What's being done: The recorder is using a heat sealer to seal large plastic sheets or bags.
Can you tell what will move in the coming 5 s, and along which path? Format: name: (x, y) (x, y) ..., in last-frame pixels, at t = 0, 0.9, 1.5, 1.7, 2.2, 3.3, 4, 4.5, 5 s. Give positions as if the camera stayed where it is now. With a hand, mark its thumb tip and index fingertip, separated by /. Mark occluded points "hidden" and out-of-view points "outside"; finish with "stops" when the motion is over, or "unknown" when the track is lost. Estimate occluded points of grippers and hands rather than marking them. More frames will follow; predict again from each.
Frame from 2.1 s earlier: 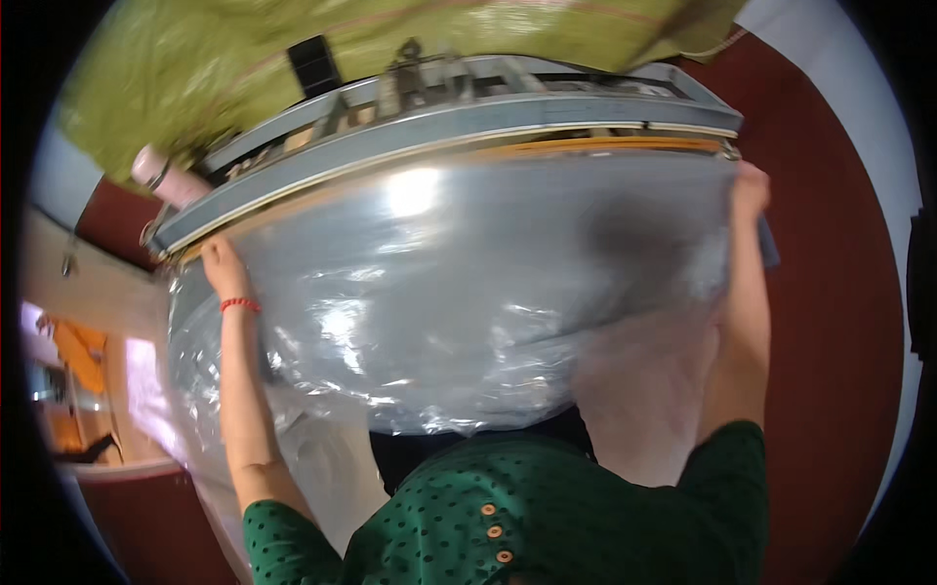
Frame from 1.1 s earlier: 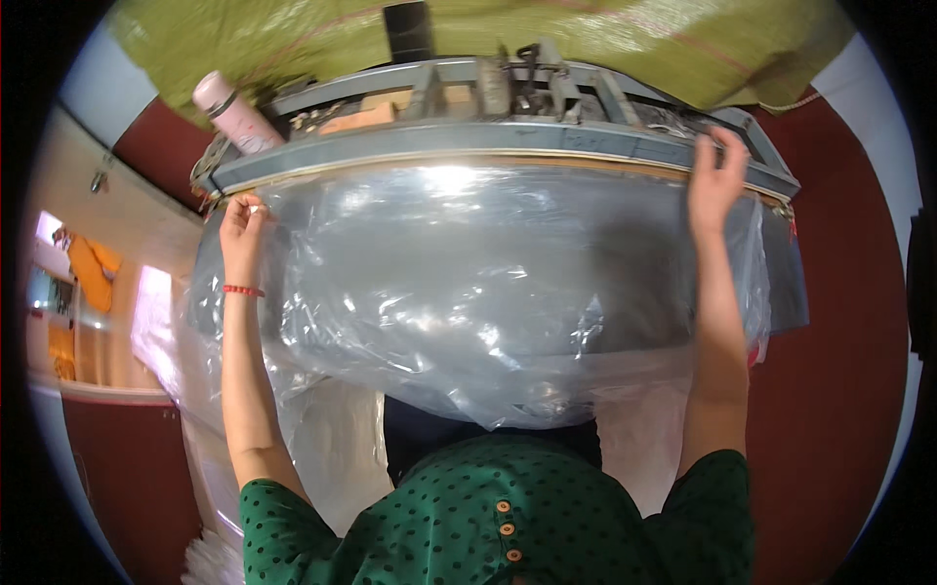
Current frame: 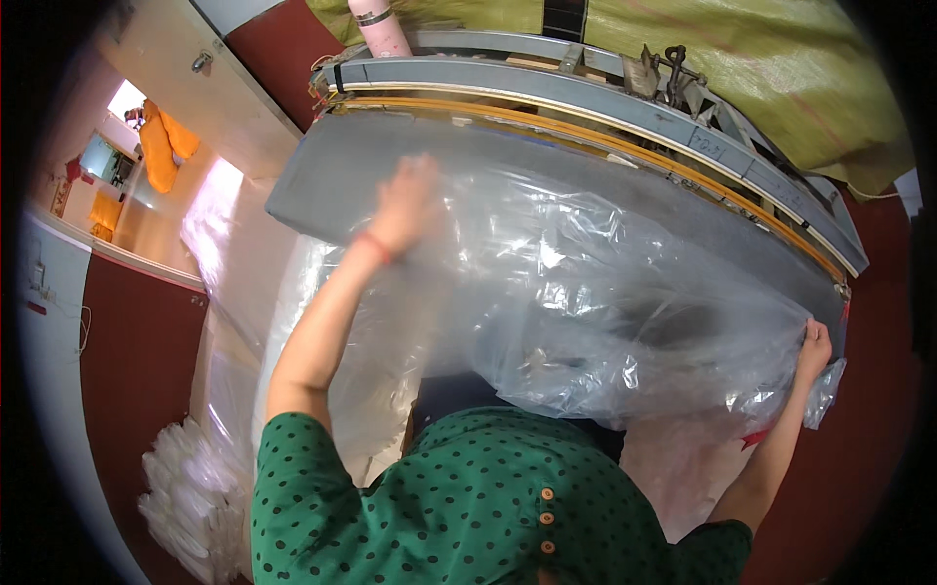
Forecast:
large clear plastic sheet: (571, 300) (589, 292) (565, 293) (565, 292) (601, 272) (600, 292) (590, 291) (508, 257) (508, 245)
left hand: (440, 206)/(432, 167) (481, 175)/(478, 149) (427, 197)/(428, 171) (421, 165)/(417, 153) (393, 107)/(393, 114) (443, 139)/(450, 146) (451, 331)/(452, 328) (304, 154)/(287, 137) (333, 143)/(318, 129)
right hand: (813, 318)/(813, 325) (815, 323)/(816, 328) (814, 326)/(814, 332) (821, 330)/(818, 335) (829, 284)/(829, 286) (822, 378)/(822, 385) (684, 152)/(674, 149) (834, 315)/(833, 316) (831, 324)/(832, 335)

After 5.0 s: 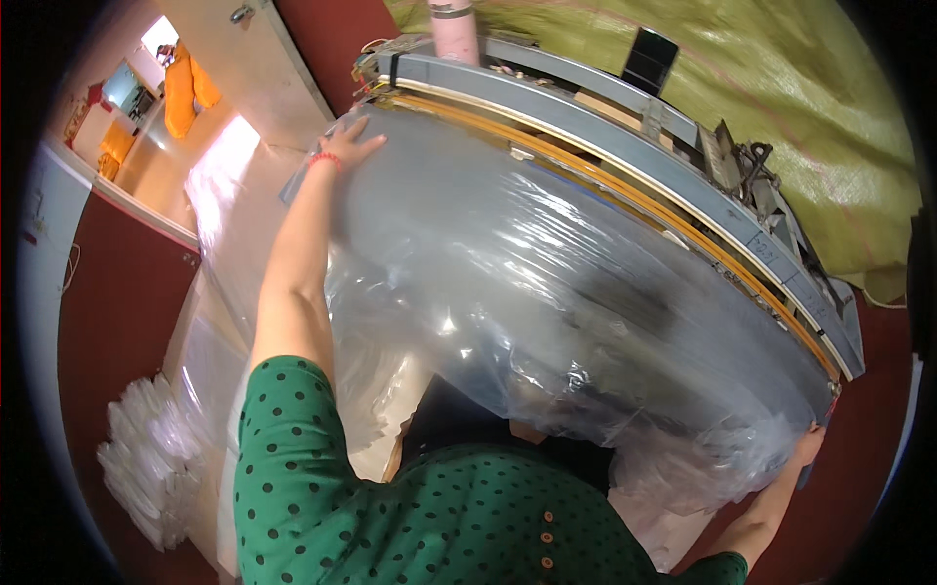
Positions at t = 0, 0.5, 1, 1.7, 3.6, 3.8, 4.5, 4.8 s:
large clear plastic sheet: (542, 292) (480, 285) (371, 310) (374, 295) (695, 411) (698, 416) (629, 379) (537, 340)
left hand: (376, 135)/(362, 115) (316, 259)/(318, 258) (212, 233)/(213, 229) (101, 218)/(97, 193) (682, 329)/(676, 324) (676, 328)/(670, 324) (278, 157)/(275, 174) (441, 332)/(449, 300)
right hand: (818, 419)/(816, 429) (851, 377)/(853, 376) (578, 197)/(575, 170) (771, 20)/(781, 2) (798, 412)/(796, 415) (807, 424)/(805, 429) (823, 421)/(822, 424) (822, 408)/(821, 416)

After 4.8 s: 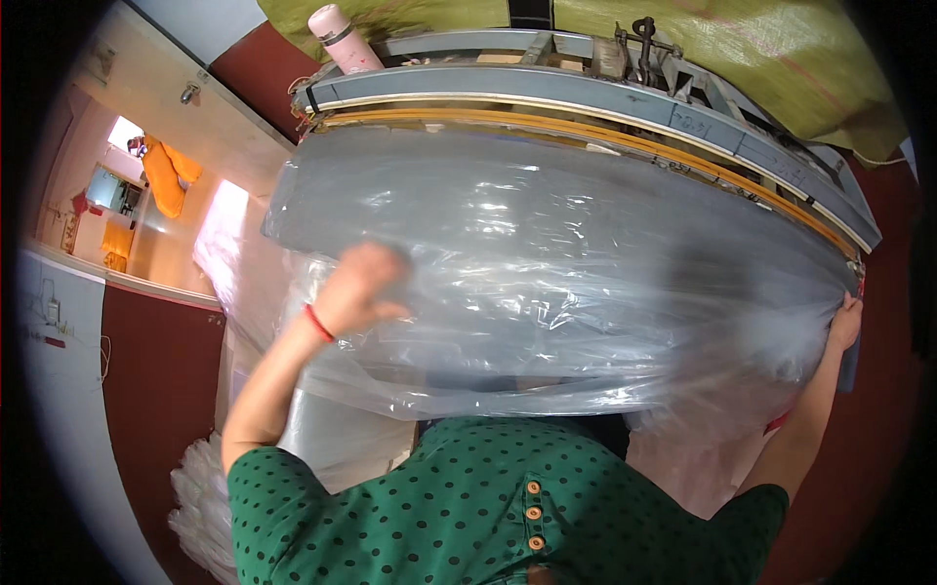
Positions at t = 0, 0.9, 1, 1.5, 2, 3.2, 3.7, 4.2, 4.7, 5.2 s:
large clear plastic sheet: (534, 300) (512, 281) (516, 286) (539, 298) (568, 290) (539, 266) (525, 297) (538, 307) stops
left hand: (392, 301)/(392, 272) (295, 246)/(281, 224) (287, 242)/(278, 231) (435, 231)/(432, 200) (412, 147)/(411, 150) (332, 140)/(325, 140) (368, 233)/(351, 202) (406, 235)/(394, 198) (404, 230)/(389, 197) (397, 221)/(384, 200)
right hand: (849, 292)/(852, 302) (849, 295)/(851, 303) (851, 298)/(852, 307) (868, 318)/(861, 322) (896, 344)/(890, 337) (718, 152)/(736, 133) (818, 282)/(821, 293) (831, 312)/(833, 329) stops

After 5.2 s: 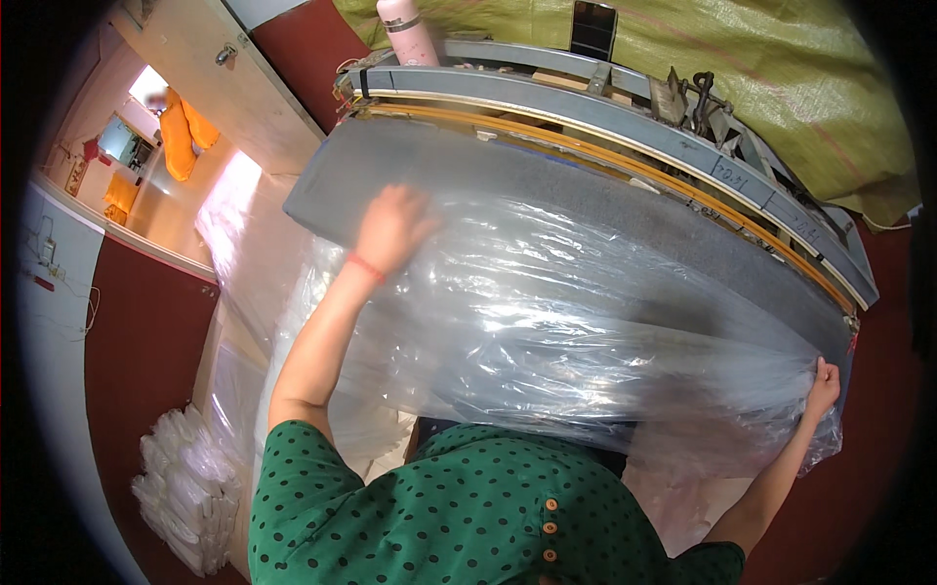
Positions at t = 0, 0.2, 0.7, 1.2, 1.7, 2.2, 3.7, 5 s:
large clear plastic sheet: (556, 322) (553, 323) (557, 324) (602, 297) (618, 293) (623, 312) (573, 316) (514, 386)
left hand: (435, 224)/(424, 200) (425, 216)/(416, 202) (417, 189)/(412, 180) (403, 113)/(401, 118) (395, 108)/(399, 110) (345, 178)/(346, 175) (549, 148)/(540, 146) (409, 401)/(411, 365)
right hand: (824, 359)/(823, 374) (825, 359)/(824, 374) (830, 359)/(826, 369) (828, 291)/(824, 296) (834, 292)/(834, 295) (833, 436)/(834, 457) (668, 154)/(653, 125) (871, 406)/(863, 397)

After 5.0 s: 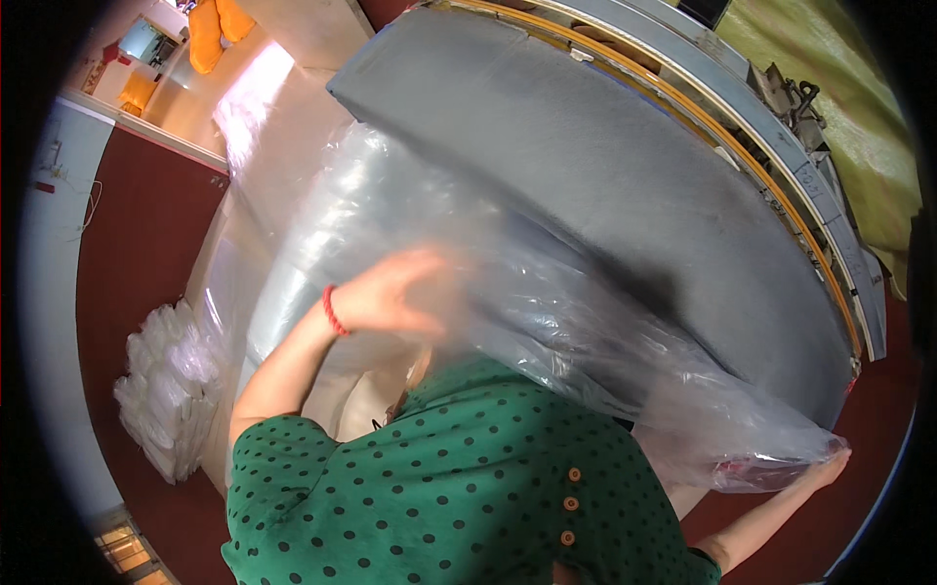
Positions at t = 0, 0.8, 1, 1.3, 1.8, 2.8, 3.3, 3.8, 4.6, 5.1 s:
large clear plastic sheet: (549, 322) (576, 233) (610, 244) (693, 306) (694, 348) (620, 302) (596, 241) (607, 260) (683, 265) (693, 258)
left hand: (452, 319)/(461, 277) (405, 51)/(392, 26) (404, 41)/(399, 25) (460, 11)/(450, 12) (711, 464)/(734, 435) (320, 148)/(332, 133) (521, 114)/(565, 74) (505, 88)/(510, 64) (453, 14)/(450, 21) (443, 5)/(443, 12)
right hand: (849, 450)/(843, 439) (829, 412)/(826, 421) (830, 422)/(831, 426) (831, 399)/(829, 401) (833, 400)/(828, 405) (832, 403)/(829, 409) (832, 408)/(827, 415) (831, 439)/(827, 435) (852, 367)/(850, 365) (851, 349)/(849, 348)

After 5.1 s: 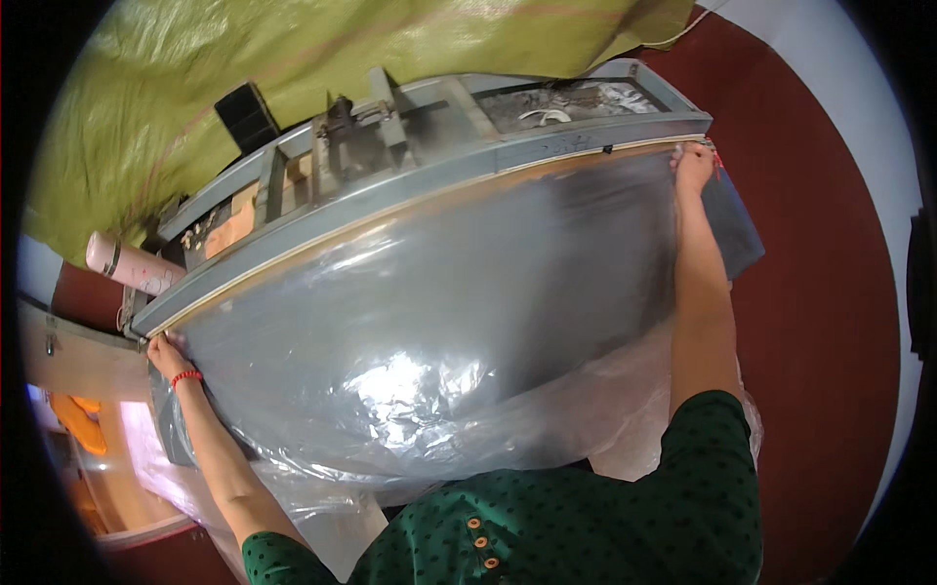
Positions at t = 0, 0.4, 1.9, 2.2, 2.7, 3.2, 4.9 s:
large clear plastic sheet: (447, 329) (418, 360) (310, 460) (394, 394) (520, 357) (541, 356) (388, 398)
left hand: (159, 328)/(164, 333) (158, 340)/(162, 340) (138, 440)/(133, 436) (188, 370)/(171, 363) (216, 306)/(219, 290) (612, 458)/(625, 439) (258, 404)/(233, 375)
right hand: (688, 143)/(686, 144) (690, 139)/(687, 141) (789, 231)/(787, 231) (739, 205)/(745, 210) (746, 213)/(746, 216) (744, 214)/(744, 216) (741, 204)/(748, 207)

